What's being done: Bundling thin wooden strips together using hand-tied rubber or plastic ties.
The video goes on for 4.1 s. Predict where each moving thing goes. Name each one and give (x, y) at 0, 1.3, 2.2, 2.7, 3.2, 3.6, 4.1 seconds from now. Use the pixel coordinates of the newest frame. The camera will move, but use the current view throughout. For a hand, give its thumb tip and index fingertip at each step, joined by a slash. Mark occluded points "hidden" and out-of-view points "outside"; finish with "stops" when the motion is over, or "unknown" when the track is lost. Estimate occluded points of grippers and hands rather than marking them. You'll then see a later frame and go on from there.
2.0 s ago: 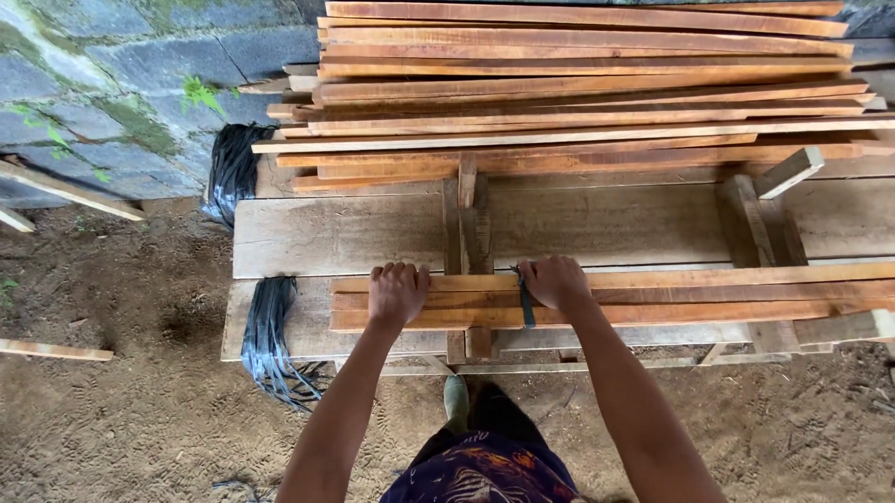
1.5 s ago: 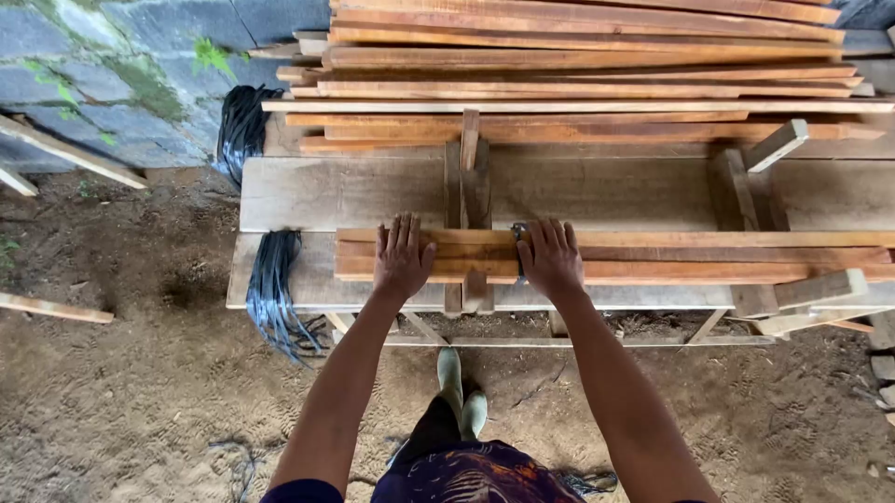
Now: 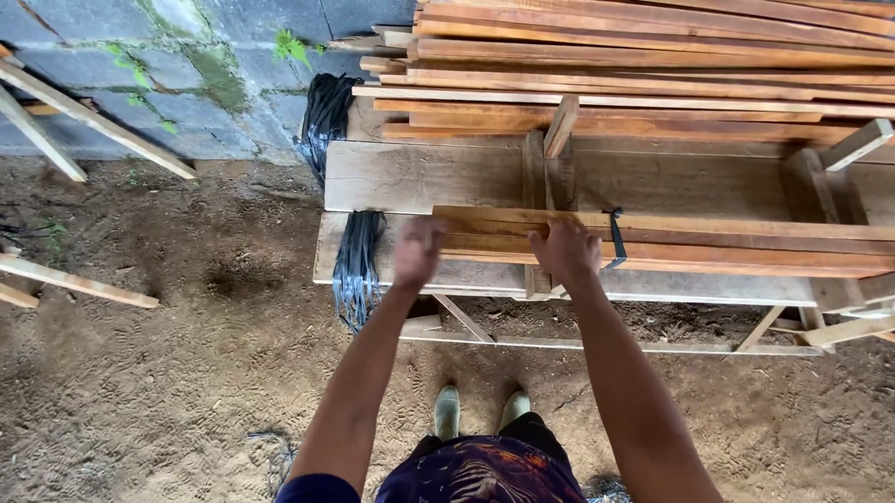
bundle of wooden strips: (727, 246) (729, 239) (759, 240) (759, 240) (759, 240) (754, 237) (748, 234)
black plastic tie: hidden (435, 210) (696, 214) (735, 199) (765, 187) (806, 208) (816, 209)
left hand: (446, 232)/(448, 229) (438, 203)/(428, 203) (626, 201)/(630, 199) (690, 180)/(695, 180) (697, 187)/(686, 182) (770, 247)/(754, 203) (781, 269)/(771, 214)
right hand: (534, 234)/(551, 223) (526, 226)/(535, 215) (772, 224)/(767, 220) (744, 211)/(733, 211) (798, 202)/(793, 203) (802, 206)/(802, 215) (798, 206)/(802, 215)

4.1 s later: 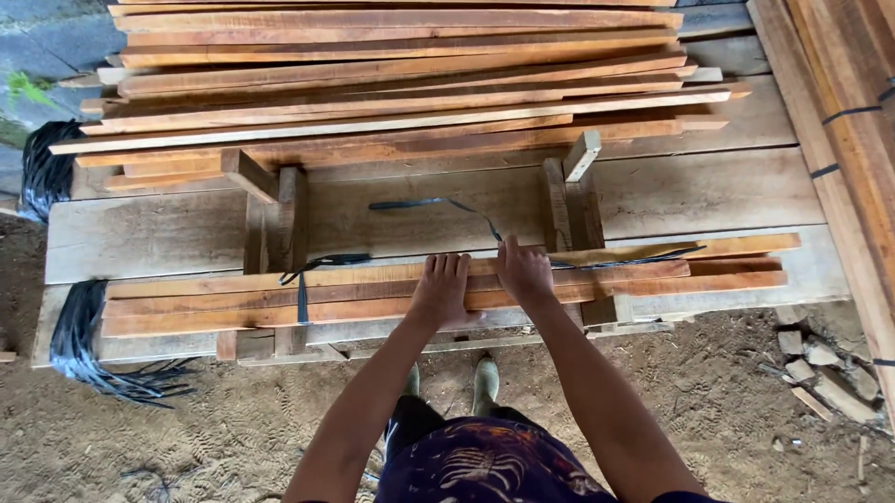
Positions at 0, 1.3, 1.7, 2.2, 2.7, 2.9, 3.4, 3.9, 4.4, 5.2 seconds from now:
black plastic tie: (517, 251) (529, 253) (522, 259) (514, 263) (532, 260) (539, 266) (530, 292) (529, 289) (532, 298) (535, 252)
left hand: (475, 323)/(464, 265) (489, 351)/(501, 341) (492, 339)/(505, 324) (498, 316)/(495, 314) (511, 328)/(525, 319) (517, 331)/(528, 330) (503, 340)/(515, 338) (510, 339)/(516, 332) (522, 338)/(532, 332) (535, 253)/(534, 253)
right hand: (498, 250)/(508, 258) (516, 244)/(520, 256) (510, 252)/(514, 265) (502, 253)/(511, 262) (505, 240)/(509, 240) (508, 234)/(507, 232) (519, 286)/(520, 269) (534, 318)/(531, 287) (534, 287)/(533, 277) (547, 229)/(542, 226)

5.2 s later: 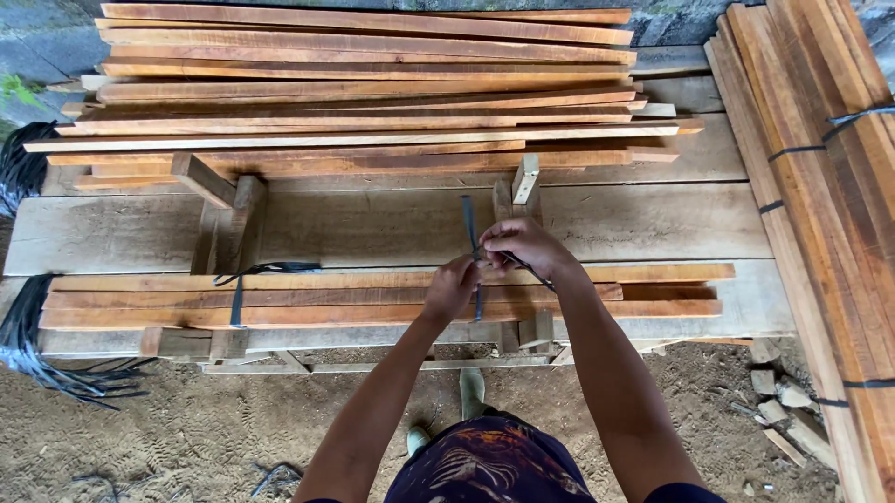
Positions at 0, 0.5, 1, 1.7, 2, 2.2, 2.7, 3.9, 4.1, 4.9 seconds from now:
black plastic tie: (477, 265) (470, 253) (482, 253) (478, 246) (480, 240) (481, 240) (483, 243) (476, 248) stops
left hand: (480, 267)/(480, 267) (465, 237)/(468, 251) (480, 246)/(475, 251) (480, 237)/(480, 233) (481, 235)/(476, 232) (483, 235)/(477, 232) (487, 252)/(480, 240) (472, 232)/(478, 257) (473, 225)/(466, 260) (472, 232)/(470, 238)
right hand: (486, 244)/(483, 240) (483, 229)/(479, 226) (482, 225)/(480, 243) (489, 221)/(491, 234) (487, 231)/(484, 226) (484, 231)/(484, 229) (483, 225)/(482, 237) (484, 234)/(486, 227) stops

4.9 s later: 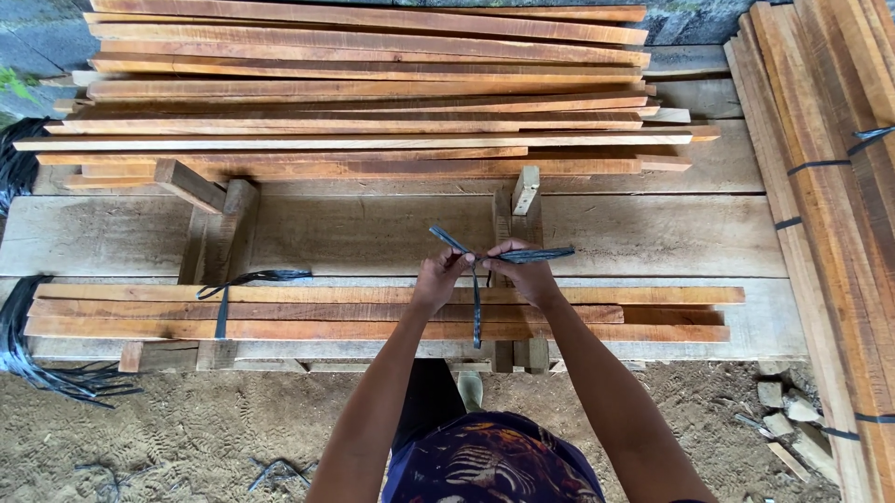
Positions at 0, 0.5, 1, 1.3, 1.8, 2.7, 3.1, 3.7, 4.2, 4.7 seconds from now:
black plastic tie: (475, 271) (483, 283) (487, 278) (484, 281) (484, 290) (497, 278) (508, 274) (503, 283) (497, 287) (494, 286)
left hand: (472, 256)/(470, 262) (444, 279)/(443, 281) (460, 253)/(473, 258) (465, 267)/(474, 278) (465, 271)/(476, 284) (476, 276)/(485, 268) (483, 259)/(497, 264) (475, 258)/(492, 270) (478, 266)/(487, 290) (477, 265)/(488, 286)
right hand: (484, 264)/(489, 256) (518, 269)/(522, 264) (493, 230)/(484, 237) (487, 223)/(496, 234) (462, 232)/(468, 253) (494, 243)/(491, 256) (515, 229)/(516, 245) (498, 217)/(490, 230) (471, 231)/(478, 252) (468, 232)/(472, 251)

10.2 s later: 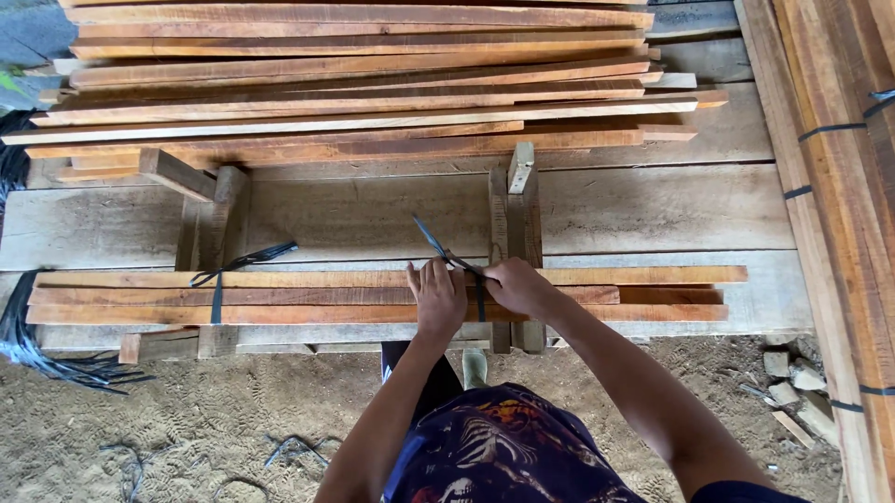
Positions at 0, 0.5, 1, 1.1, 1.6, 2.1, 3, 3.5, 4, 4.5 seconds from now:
left hand: (456, 267)/(452, 265) (465, 267)/(472, 268) (476, 263)/(477, 266) (476, 265)/(475, 267) (483, 272)/(476, 269) (483, 266)/(479, 262) (480, 276)/(481, 268) (481, 272)/(462, 280) (481, 267)/(464, 276) (479, 272)/(479, 267)
right hand: (489, 284)/(480, 280) (486, 289)/(480, 277) (509, 267)/(503, 282) (508, 264)/(501, 280) (461, 236)/(461, 255) (488, 271)/(482, 255) (487, 272)/(484, 261) (486, 271)/(488, 270) (491, 266)/(481, 266) (489, 266)/(489, 276)

